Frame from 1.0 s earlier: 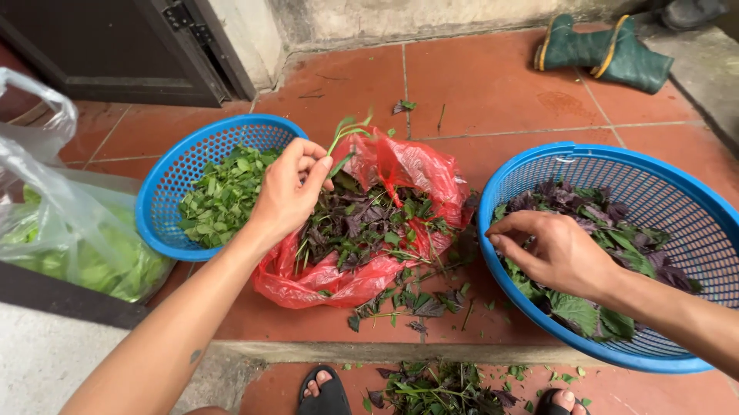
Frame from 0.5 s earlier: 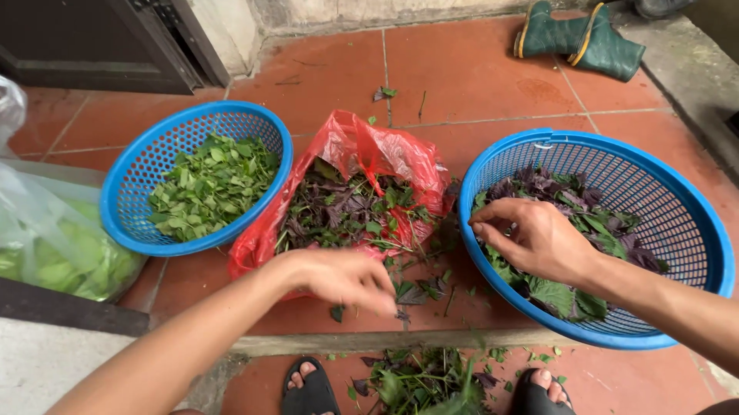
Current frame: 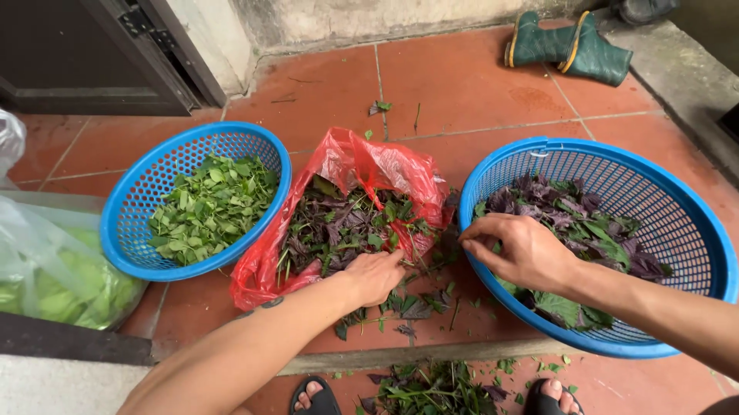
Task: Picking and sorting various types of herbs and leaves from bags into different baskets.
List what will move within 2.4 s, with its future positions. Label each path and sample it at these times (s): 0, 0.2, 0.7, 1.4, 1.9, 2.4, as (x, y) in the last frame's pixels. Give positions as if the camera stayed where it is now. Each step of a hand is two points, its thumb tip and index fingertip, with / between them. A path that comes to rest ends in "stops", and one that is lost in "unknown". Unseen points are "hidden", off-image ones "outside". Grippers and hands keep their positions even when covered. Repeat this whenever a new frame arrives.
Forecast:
purple perilla sprig: hidden hidden (345, 229) (428, 264) (433, 273) (439, 259)
left hand: (387, 278)/(394, 274) (393, 249)/(394, 246) (343, 198)/(342, 188) (422, 225)/(421, 219) (424, 227)/(423, 228) (426, 224)/(420, 225)
right hand: (473, 245)/(469, 241) (478, 241)/(472, 240) (481, 245)/(475, 242) (461, 242)/(450, 246) (480, 223)/(469, 228) (470, 244)/(468, 252)

